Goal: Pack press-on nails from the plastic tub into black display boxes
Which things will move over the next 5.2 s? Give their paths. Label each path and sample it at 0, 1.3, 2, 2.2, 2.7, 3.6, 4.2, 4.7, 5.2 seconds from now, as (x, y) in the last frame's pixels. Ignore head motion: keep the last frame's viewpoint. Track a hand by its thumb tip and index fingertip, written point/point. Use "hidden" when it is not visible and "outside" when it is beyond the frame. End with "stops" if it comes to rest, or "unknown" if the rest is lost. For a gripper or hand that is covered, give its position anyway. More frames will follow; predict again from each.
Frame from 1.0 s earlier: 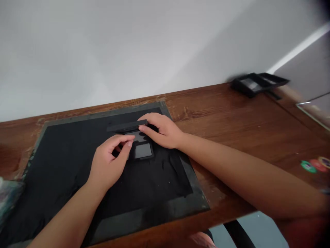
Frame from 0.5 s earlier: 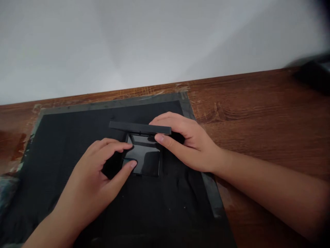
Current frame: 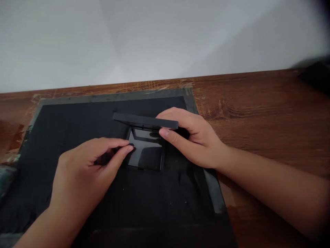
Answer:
black hinged display box: (145, 141) (146, 147) stops
teal press-on nail: (131, 145) (137, 149) stops
dark teal glossy press-on nail: hidden hidden hidden hidden hidden hidden (150, 211) (150, 204) (153, 153)
left hand: (127, 146)/(129, 144) (138, 158)/(135, 138) (120, 142)/(101, 113) (32, 147)/(20, 108) outside unknown
right hand: (161, 132)/(151, 130) (163, 134)/(150, 132) (157, 138)/(152, 134) (155, 145)/(151, 129) (158, 156)/(158, 111) unknown

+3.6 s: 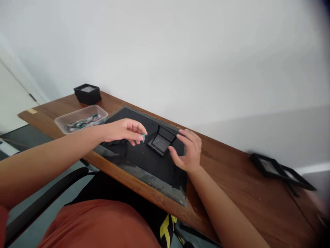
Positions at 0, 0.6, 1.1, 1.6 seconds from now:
dark teal glossy press-on nail: (144, 138) (161, 152) (161, 152) (165, 145)
left hand: (145, 140)/(144, 136) (162, 152)/(160, 149) (161, 153)/(162, 150) (150, 145)/(153, 139)
right hand: (171, 146)/(176, 135) (160, 154)/(161, 145) (157, 156)/(159, 147) (162, 147)/(165, 142)

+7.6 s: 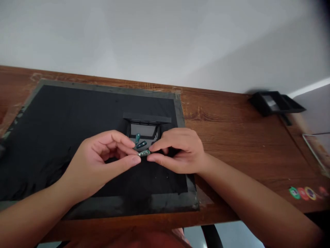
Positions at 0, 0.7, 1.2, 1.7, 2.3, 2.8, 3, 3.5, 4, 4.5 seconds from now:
dark teal glossy press-on nail: (141, 145) (141, 145) (141, 145) (141, 145) (142, 144) (140, 136) stops
dark green rhinestone press-on nail: (144, 153) (146, 162) (140, 164) (147, 152) (150, 138) (149, 140) (149, 140) (146, 139) stops
left hand: (140, 159)/(134, 151) (142, 167)/(140, 161) (141, 169)/(140, 154) (138, 169)/(141, 148) (138, 163)/(145, 149) (137, 159)/(145, 142) (136, 159)/(144, 142) (134, 156)/(135, 144) (133, 154)/(134, 142) (133, 154)/(132, 142)
right hand: (148, 159)/(151, 154) (148, 161)/(149, 159) (143, 175)/(140, 156) (148, 158)/(144, 145) (151, 144)/(150, 133) (151, 147)/(148, 136) (150, 146)/(148, 135) (148, 146)/(146, 135) (148, 147)/(146, 134) (147, 161)/(146, 153)

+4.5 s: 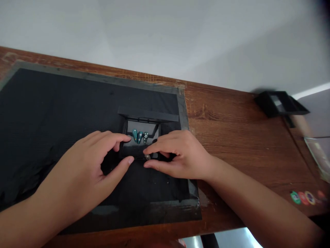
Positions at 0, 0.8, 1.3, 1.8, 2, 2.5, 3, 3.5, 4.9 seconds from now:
small beige jeweled press-on nail: (147, 156) (152, 136) (156, 137) (153, 138) (153, 136) (163, 147) (148, 166) (143, 171) (146, 173)
left hand: (129, 156)/(128, 142) (128, 159)/(129, 141) (128, 158)/(130, 141) (127, 159)/(130, 140) (127, 160)/(130, 140) (126, 159)/(129, 143) (139, 177)/(142, 169) (138, 173)/(140, 176) (140, 175)/(145, 183)
right hand: (146, 165)/(145, 155) (155, 132)/(152, 136) (161, 140)/(154, 134) (159, 139)/(156, 138) (159, 137)/(158, 138) (166, 143)/(170, 151) (147, 164)/(155, 170) (143, 179)/(150, 177) (147, 178)/(144, 174)

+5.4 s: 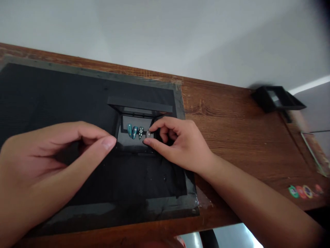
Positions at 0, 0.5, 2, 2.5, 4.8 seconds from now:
dark teal glossy press-on nail: (135, 132) (135, 132) (134, 128) (130, 123) (128, 124)
right hand: (145, 140)/(151, 133) (142, 139)/(149, 132) (142, 145)/(135, 131) (145, 144)/(141, 134) (142, 135)/(152, 136)

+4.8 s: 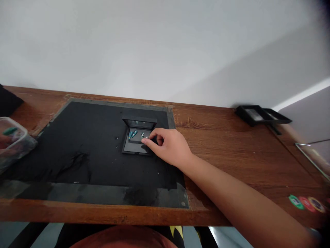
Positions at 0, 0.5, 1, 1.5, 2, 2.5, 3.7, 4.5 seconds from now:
gray-green press-on nail: hidden hidden (113, 141) (137, 165) stops
pink glitter press-on nail: hidden hidden hidden hidden hidden (138, 151) (149, 129) (148, 133)
pink and gold press-on nail: hidden hidden hidden hidden (131, 154) hidden (141, 138) (139, 138)
right hand: (143, 140)/(151, 142) (146, 134)/(153, 142) (143, 139)/(151, 145) (140, 151)/(136, 143) (142, 152)/(136, 152) (144, 152)/(142, 149) (154, 130)/(153, 129) (152, 131)/(150, 131)

